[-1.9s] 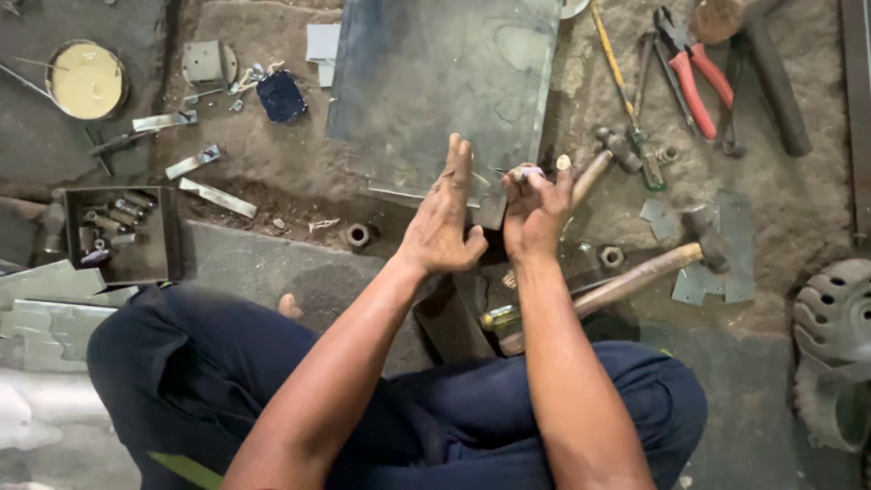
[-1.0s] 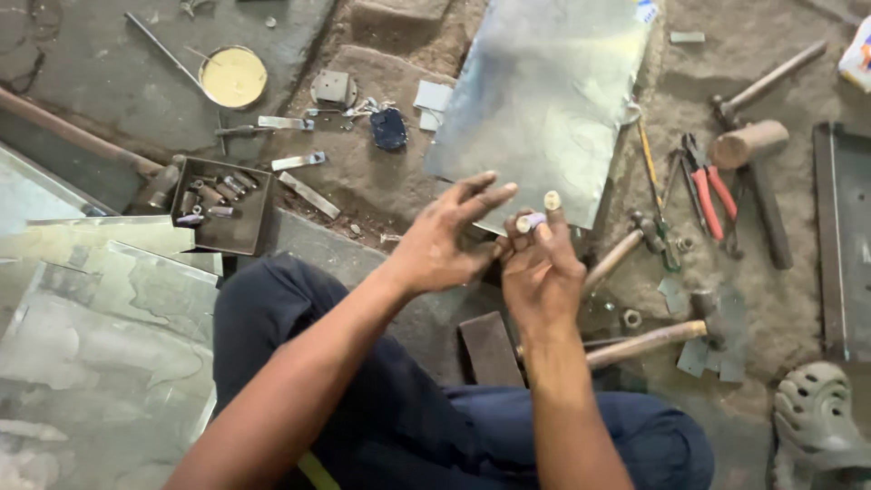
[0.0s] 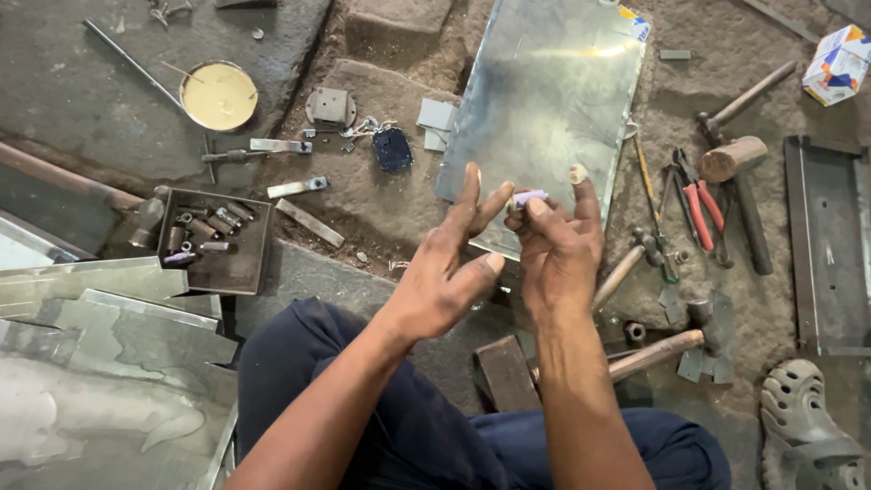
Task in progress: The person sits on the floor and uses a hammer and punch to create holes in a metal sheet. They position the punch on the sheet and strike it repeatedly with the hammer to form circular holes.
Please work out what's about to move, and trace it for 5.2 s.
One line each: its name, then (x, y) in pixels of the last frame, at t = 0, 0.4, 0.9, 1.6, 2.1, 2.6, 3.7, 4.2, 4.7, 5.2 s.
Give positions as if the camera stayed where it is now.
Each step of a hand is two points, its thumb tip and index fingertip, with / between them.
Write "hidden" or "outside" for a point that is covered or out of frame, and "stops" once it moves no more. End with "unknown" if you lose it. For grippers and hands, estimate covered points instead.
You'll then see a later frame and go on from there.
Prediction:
small purple cylindrical metal punch: (528, 199) (559, 227) (536, 241) (439, 181) (414, 165) (388, 160) (560, 284) stops
left hand: (495, 266)/(471, 158) (518, 269)/(525, 186) (517, 274)/(540, 212) (459, 191)/(430, 174) (430, 171)/(404, 155) (398, 170)/(379, 145) (553, 299)/(562, 269) (550, 298)/(568, 268) (549, 300)/(562, 271) (548, 296)/(555, 269)
right hand: (537, 208)/(576, 164) (579, 230)/(561, 214) (561, 238)/(531, 211) (279, 158)/(287, 105) (260, 159)/(271, 105) (444, 152)/(436, 119) (568, 355)/(581, 275) (594, 360)/(591, 273) (604, 367)/(588, 281) (535, 365)/(589, 278)

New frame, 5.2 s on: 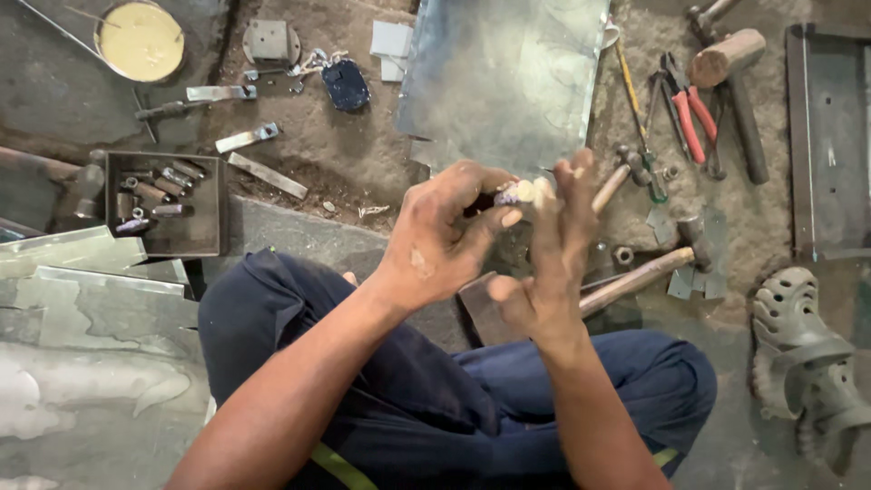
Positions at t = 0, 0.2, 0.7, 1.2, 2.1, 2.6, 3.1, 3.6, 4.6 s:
small purple cylindrical metal punch: (513, 195) (510, 196) (515, 204) (518, 220) (516, 219) (438, 141) (437, 140) (511, 208) (473, 163)
left hand: (505, 213)/(510, 181) (505, 208)/(505, 180) (504, 217)/(520, 184) (505, 236)/(523, 203) (516, 233)/(521, 206) (456, 155)/(429, 136) (450, 155)/(428, 134) (504, 219)/(506, 196) (423, 260)/(444, 204)
right hand: (495, 287)/(547, 187) (492, 290)/(545, 188) (529, 295)/(553, 191) (570, 319)/(555, 192) (643, 287)/(604, 193) (516, 263)/(529, 230) (408, 321)/(442, 261) (528, 212)/(505, 191) (476, 174)/(509, 127)

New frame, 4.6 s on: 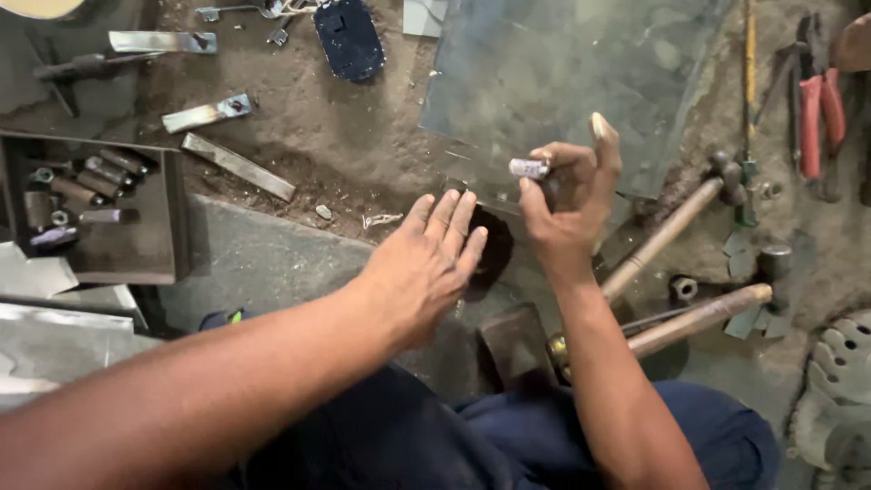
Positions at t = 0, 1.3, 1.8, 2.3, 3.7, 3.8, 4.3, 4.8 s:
small purple cylindrical metal punch: (528, 169) (518, 175) (519, 173) (519, 172) (661, 265) (660, 280) (586, 262) (567, 240)
left hand: (440, 298)/(478, 221) (415, 306)/(481, 226) (442, 307)/(488, 227) (454, 306)/(490, 230) (445, 307)/(450, 254) (497, 304)/(485, 263) (578, 280)/(587, 271) (569, 261)/(573, 235)
right hand: (528, 181)/(599, 128) (520, 186)/(565, 139) (522, 183)/(567, 132) (523, 183)/(572, 126) (667, 283)/(723, 238) (668, 295)/(711, 260) (591, 283)/(657, 231) (566, 277)/(655, 233)

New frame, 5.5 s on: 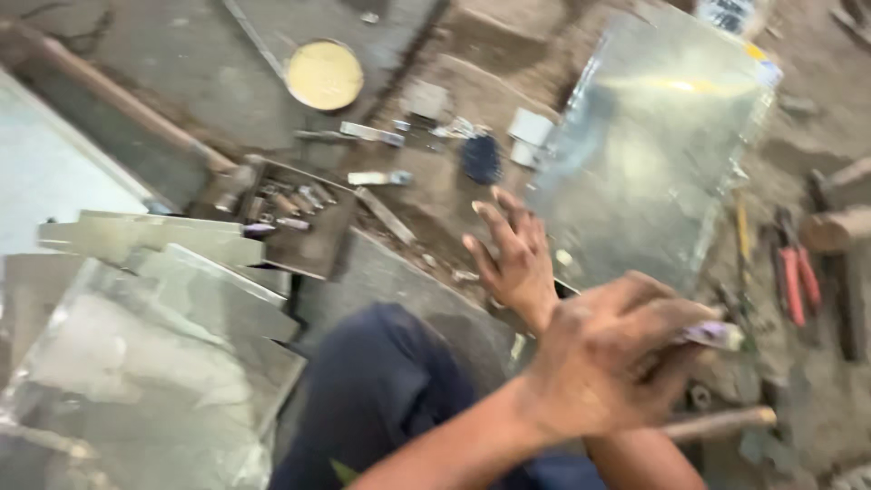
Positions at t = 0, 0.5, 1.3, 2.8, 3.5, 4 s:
small purple cylindrical metal punch: (712, 335) (574, 212) (527, 231) (534, 226) (564, 249) (562, 252)
left hand: (712, 350)/(708, 315) (560, 237)/(553, 203) (539, 253)/(524, 220) (539, 242)/(522, 200) (553, 263)/(569, 220) (565, 259)/(550, 239)
right hand: (470, 241)/(480, 206) (327, 124)/(337, 72) (732, 224)/(615, 202) (737, 274)/(609, 218) (658, 338)/(603, 237) (535, 374)/(602, 247)

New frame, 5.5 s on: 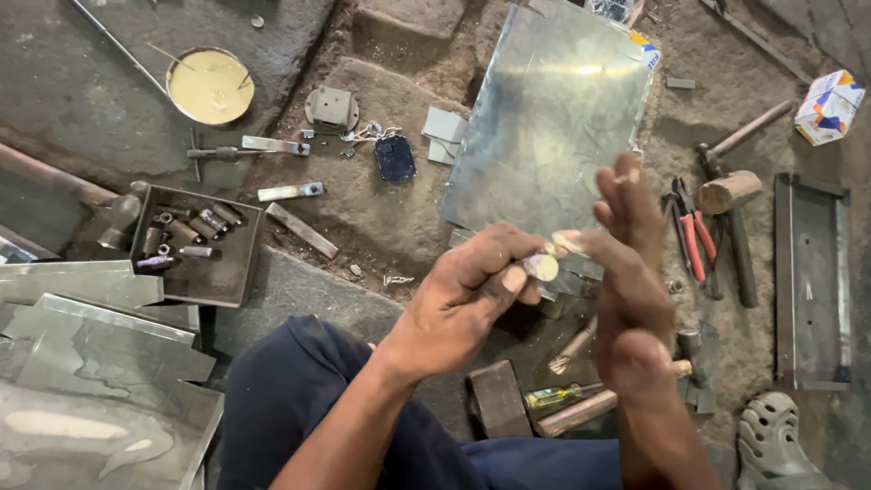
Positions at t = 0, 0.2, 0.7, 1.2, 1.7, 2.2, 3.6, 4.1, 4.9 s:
small purple cylindrical metal punch: (539, 265) (541, 267) (539, 301) (519, 266) (514, 265) (510, 263) hidden hidden hidden
left hand: (525, 274)/(551, 254) (522, 278)/(551, 267) (517, 297)/(534, 298) (506, 273)/(504, 257) (497, 277)/(503, 259) (486, 278)/(503, 258) stops
right hand: (658, 343)/(563, 239) (649, 354)/(565, 241) (635, 388)/(569, 282) (527, 288)/(548, 273) (538, 285)/(552, 273) (534, 283)/(547, 270) stops

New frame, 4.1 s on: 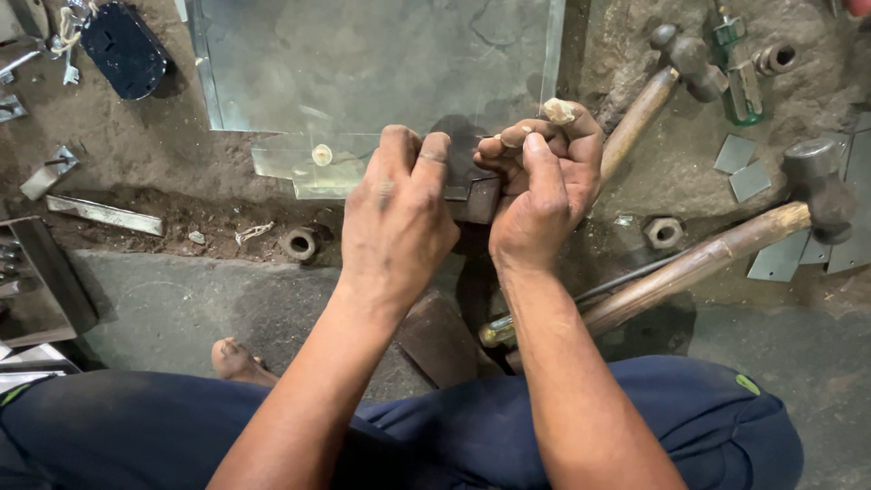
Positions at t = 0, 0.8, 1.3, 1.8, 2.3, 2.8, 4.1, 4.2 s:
small purple cylindrical metal punch: hidden hidden hidden hidden (423, 141) hidden (328, 202) (328, 202)
small ball-peen hammer with wooden handle: (634, 125) (634, 125) (634, 125) (634, 125) (634, 125) (634, 125) (634, 125) (666, 155)
left hand: (428, 187)/(439, 134) (432, 185)/(440, 138) (431, 183)/(440, 142) (434, 183)/(445, 143) (410, 174)/(405, 140) (385, 273)/(377, 254) (430, 314)/(405, 282) (474, 347)/(459, 317)
right hand: (537, 140)/(557, 106) (534, 135)/(554, 102) (534, 135)/(556, 102) (541, 128)/(559, 99) (556, 123)/(570, 98) (572, 125)/(578, 101) (626, 200)/(696, 172) (633, 197)/(696, 178)

